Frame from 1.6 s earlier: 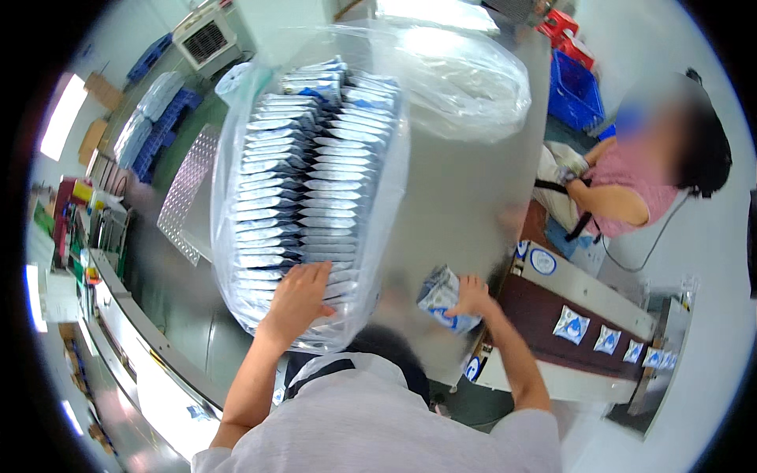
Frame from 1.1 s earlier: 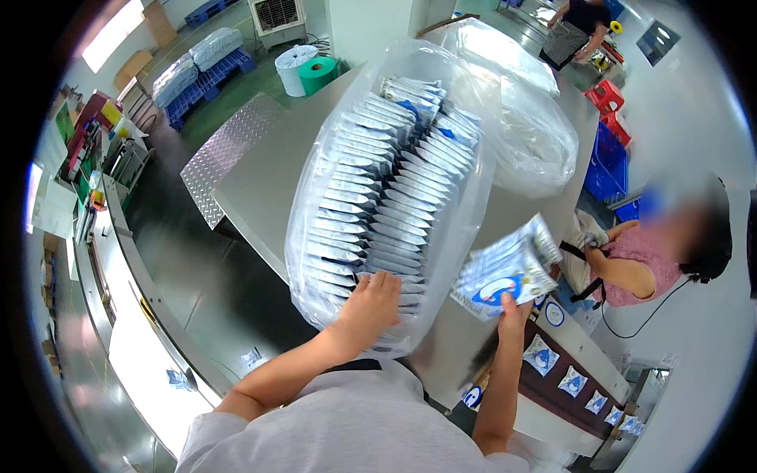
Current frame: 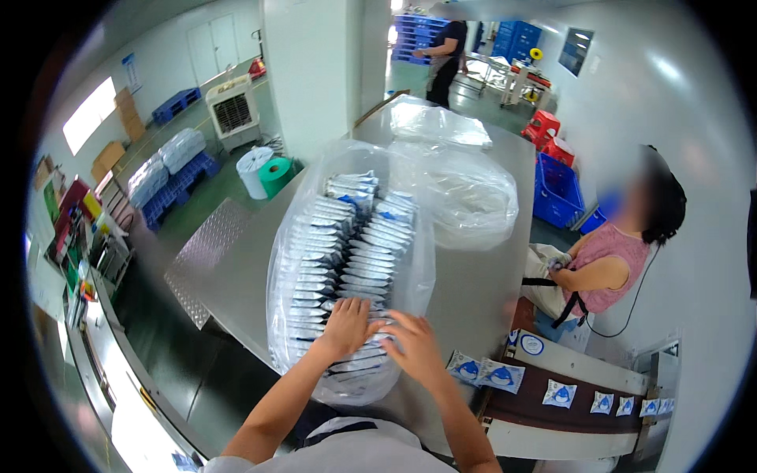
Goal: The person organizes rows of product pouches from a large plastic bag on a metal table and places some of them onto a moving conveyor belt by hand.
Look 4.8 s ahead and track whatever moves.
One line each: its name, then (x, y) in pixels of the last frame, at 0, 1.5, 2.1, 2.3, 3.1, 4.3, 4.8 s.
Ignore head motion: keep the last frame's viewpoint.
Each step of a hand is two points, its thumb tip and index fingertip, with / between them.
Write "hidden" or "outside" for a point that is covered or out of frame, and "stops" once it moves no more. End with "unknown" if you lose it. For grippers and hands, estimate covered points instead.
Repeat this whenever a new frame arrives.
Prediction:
stack of blue and white pouches: (466, 369) (466, 369) (468, 372) (445, 383) (359, 282) hidden hidden
left hand: (379, 326)/(367, 302) (366, 341)/(362, 297) (374, 345)/(363, 300) (378, 347)/(362, 302) (381, 354)/(369, 320) (371, 271)/(361, 262) (364, 269)/(359, 257)
right hand: (386, 347)/(390, 329) (556, 389)/(557, 376) (467, 382)/(468, 366) (442, 401)/(465, 373) (360, 296)/(367, 254) (414, 405)/(424, 406) (409, 405)/(422, 404)

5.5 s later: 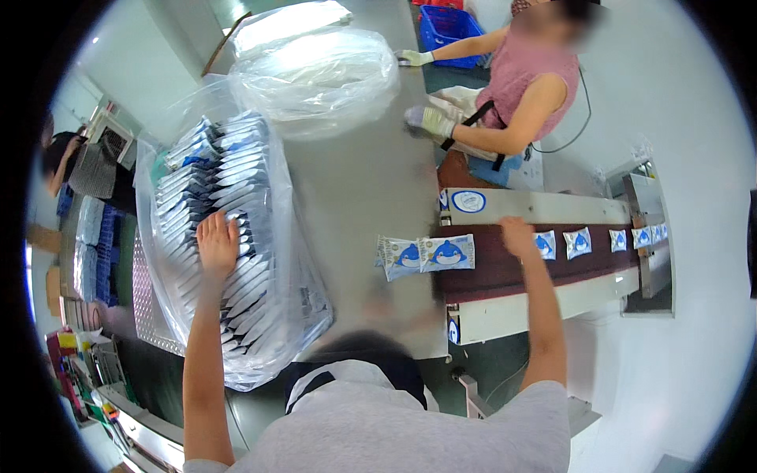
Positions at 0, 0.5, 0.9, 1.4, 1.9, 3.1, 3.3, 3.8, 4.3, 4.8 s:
stack of blue and white pouches: (403, 257) (414, 254) (382, 302) (302, 162) (205, 196) hidden hidden hidden hidden hidden
left hand: (232, 220)/(223, 210) (234, 224)/(224, 215) (244, 222)/(230, 216) (249, 216)/(235, 212) (244, 224)/(229, 213) (245, 186)/(229, 166) (245, 187)/(229, 166) (234, 188)/(223, 167) stops
right hand: (506, 237)/(501, 226) (431, 262)/(420, 239) (405, 320)/(400, 279) (345, 169)/(341, 160) (243, 197)/(225, 158) (287, 190)/(291, 179) (363, 248)/(365, 245) (381, 329)/(387, 327) (505, 251)/(507, 237) (413, 284)/(407, 245)

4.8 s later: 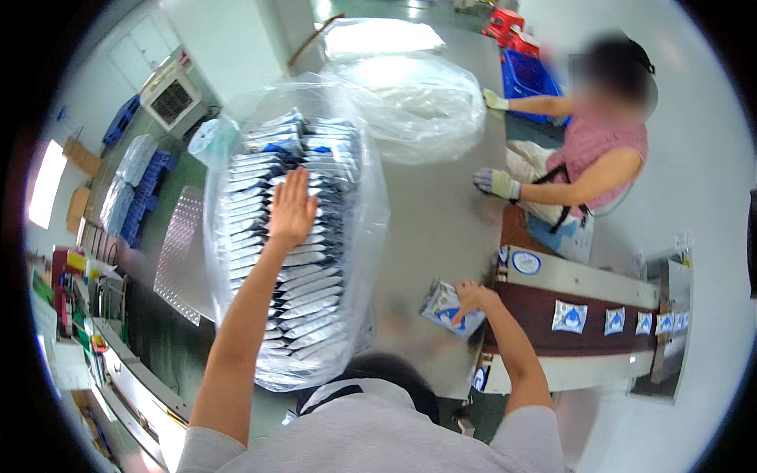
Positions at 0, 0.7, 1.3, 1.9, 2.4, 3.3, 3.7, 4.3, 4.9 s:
stack of blue and white pouches: (451, 307) (373, 150) (331, 163) hidden hidden hidden hidden hidden hidden
stack of blue and white pouches: hidden hidden (456, 302) (456, 302) (456, 302) (456, 302) (456, 302) (425, 335) (322, 94)
left hand: (313, 196)/(304, 169) (324, 197)/(310, 172) (328, 201)/(303, 172) (323, 196)/(306, 170) (310, 193)/(298, 169) (305, 194)/(297, 169) (306, 197)/(294, 173) (318, 199)/(303, 173) (338, 152)/(329, 134)
right hand: (455, 326)/(457, 288) (365, 176)/(380, 150) (306, 164)/(322, 132) (374, 201)/(375, 194) (421, 358)/(424, 360) (562, 309)/(565, 292) (515, 311)/(514, 295) (432, 348)/(444, 313) (319, 127)/(344, 89)

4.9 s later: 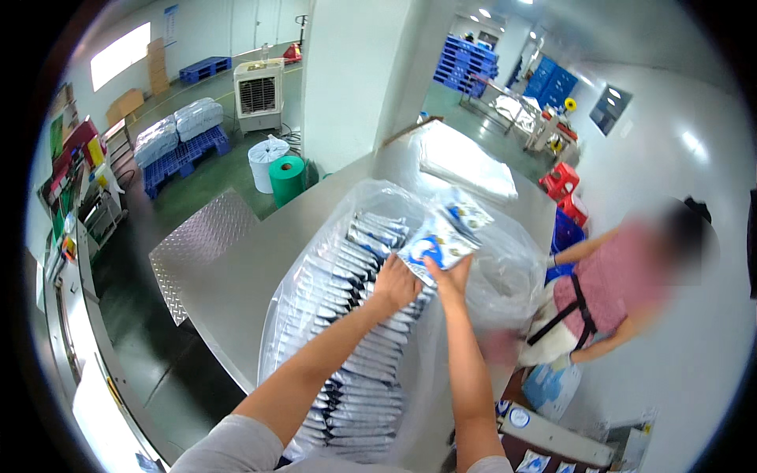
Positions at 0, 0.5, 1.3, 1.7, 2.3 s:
stack of blue and white pouches: (444, 236) (412, 237) hidden hidden hidden
large clear plastic bag of pouches: (349, 325) (349, 325) (346, 324) (345, 344) (354, 358)
left hand: (413, 278)/(409, 256) (414, 279)/(410, 261) (305, 192)/(302, 184) (329, 441)/(347, 398) (284, 469)/outside
right hand: (421, 259)/(452, 233) (422, 264)/(428, 225) (476, 207)/(479, 209) (470, 307)/(472, 296) (396, 408)/(389, 408)

